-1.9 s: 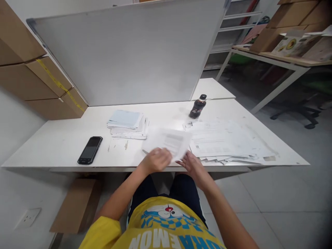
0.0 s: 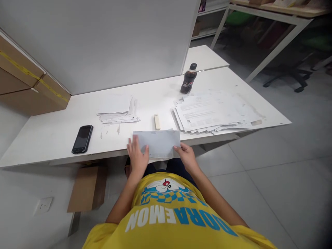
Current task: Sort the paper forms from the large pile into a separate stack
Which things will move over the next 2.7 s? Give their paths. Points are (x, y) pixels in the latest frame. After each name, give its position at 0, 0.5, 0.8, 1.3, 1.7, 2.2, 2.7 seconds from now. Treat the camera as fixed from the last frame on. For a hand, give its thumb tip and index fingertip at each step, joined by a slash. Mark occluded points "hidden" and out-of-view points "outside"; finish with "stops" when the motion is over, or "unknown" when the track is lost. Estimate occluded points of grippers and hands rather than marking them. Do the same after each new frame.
light blue paper form set: (157, 144) (153, 129) (155, 131) (166, 148) (165, 145) (165, 140) (161, 137)
left hand: (147, 146)/(139, 136) (134, 134)/(126, 128) (137, 139)/(136, 137) (142, 137)/(141, 129) (158, 132)/(159, 121) (156, 132)/(160, 123) (159, 137)/(160, 125)
right hand: (173, 145)/(171, 143) (172, 132)/(170, 130) (176, 134)/(173, 131) (185, 147)/(182, 142) (180, 143)/(179, 136) (179, 140)/(179, 133) (176, 138)/(175, 132)

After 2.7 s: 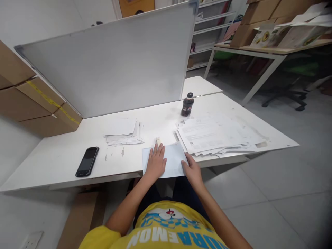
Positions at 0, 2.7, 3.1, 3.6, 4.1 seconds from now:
light blue paper form set: (167, 160) (199, 141) stops
white printed forms with logo: hidden (153, 178) (166, 197) (162, 190) (160, 154)
right hand: (182, 162)/(181, 155) (175, 184)/(170, 179) (174, 179)/(174, 177) (179, 179)/(177, 173) (182, 156)/(182, 155)

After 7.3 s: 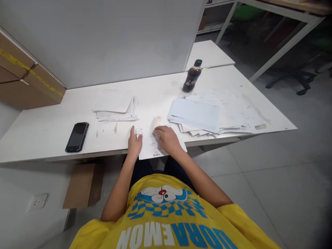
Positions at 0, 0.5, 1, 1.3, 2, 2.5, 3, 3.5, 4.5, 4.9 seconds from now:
white printed forms with logo: (155, 145) (172, 144) (174, 144) (172, 146) (194, 122) (216, 103) (215, 113) (221, 116) (214, 116) (214, 116)
cream stapler: (157, 124) (151, 122) (153, 122) (151, 122) (149, 121) stops
blank white paper sheets: hidden hidden hidden hidden hidden hidden hidden hidden (150, 130) (158, 128)
left hand: (142, 133)/(134, 124) (155, 135)/(147, 124) (154, 131)/(146, 122) (152, 132)/(144, 122) (149, 95)/(139, 82) (187, 103)/(179, 87) (193, 114)/(181, 99) (132, 111)/(132, 104) (134, 134)/(130, 133) (127, 117)/(123, 112)
right hand: (162, 135)/(152, 132) (160, 132)/(151, 131) (161, 131)/(154, 130) (158, 129)/(153, 130) (206, 133)/(189, 125) (254, 114)/(252, 112) (229, 119)/(233, 113) (231, 123)/(229, 119) (173, 129)/(158, 130) (170, 137)/(170, 133)

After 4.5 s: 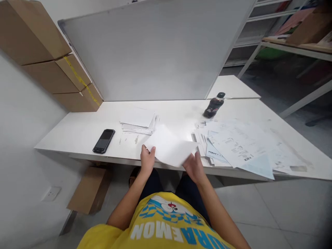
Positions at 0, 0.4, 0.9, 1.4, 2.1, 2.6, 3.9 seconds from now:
blank white paper sheets: (170, 146) (177, 146) (211, 136) (147, 166) (159, 160) (168, 146) (181, 158)
left hand: (154, 147)/(151, 145) (150, 130)/(147, 125) (127, 138)/(130, 137) unknown
right hand: (193, 150)/(178, 148) (189, 157)/(188, 153) (206, 155)/(204, 149) (166, 161)/(156, 158) (184, 176)/(180, 159) (186, 151)/(181, 147) (199, 165)/(203, 155)

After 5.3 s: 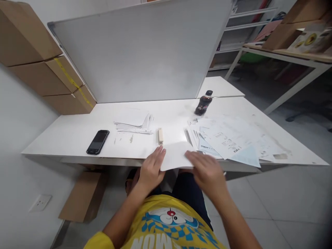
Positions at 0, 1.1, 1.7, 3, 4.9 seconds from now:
blank white paper sheets: (176, 156) (215, 134) stops
white forms with faint print: hidden (136, 145) (160, 142) (162, 140) (166, 147)
left hand: (162, 164)/(165, 150) (138, 144)/(137, 143) (140, 128)/(137, 125) unknown
right hand: (199, 164)/(185, 153) (176, 164)/(167, 150) (169, 154)/(168, 151) (171, 155)/(168, 148) (183, 150)/(185, 142)

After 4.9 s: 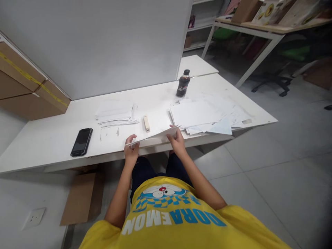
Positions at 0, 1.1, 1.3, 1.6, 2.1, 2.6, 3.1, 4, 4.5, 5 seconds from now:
cream stapler: (147, 123) (147, 123) (147, 123) (146, 121) (145, 119) (144, 122) hidden hidden hidden (149, 131)
white forms with faint print: (153, 136) (160, 143) (160, 141) (160, 142) (177, 128) (199, 115) (197, 118) stops
white forms with ruled boxes: hidden hidden hidden hidden hidden (115, 112) (114, 116) (133, 123) (143, 128) (137, 126)
left hand: (139, 143)/(134, 138) (137, 136)/(135, 130) (146, 134)/(147, 124) (149, 133)/(151, 125) (151, 136)/(149, 124) (151, 137)/(148, 124) (151, 139)/(150, 129) (143, 131)/(141, 125) (131, 127)/(132, 127) (120, 127)/(120, 128)
right hand: (168, 136)/(170, 128) (176, 147)/(174, 137) (175, 143)/(173, 135) (176, 140)/(173, 133) (196, 126)/(193, 120) (183, 120)/(180, 113) (124, 122)/(123, 118) (144, 114)/(142, 116) (159, 122)/(159, 126) (171, 112)/(169, 111)

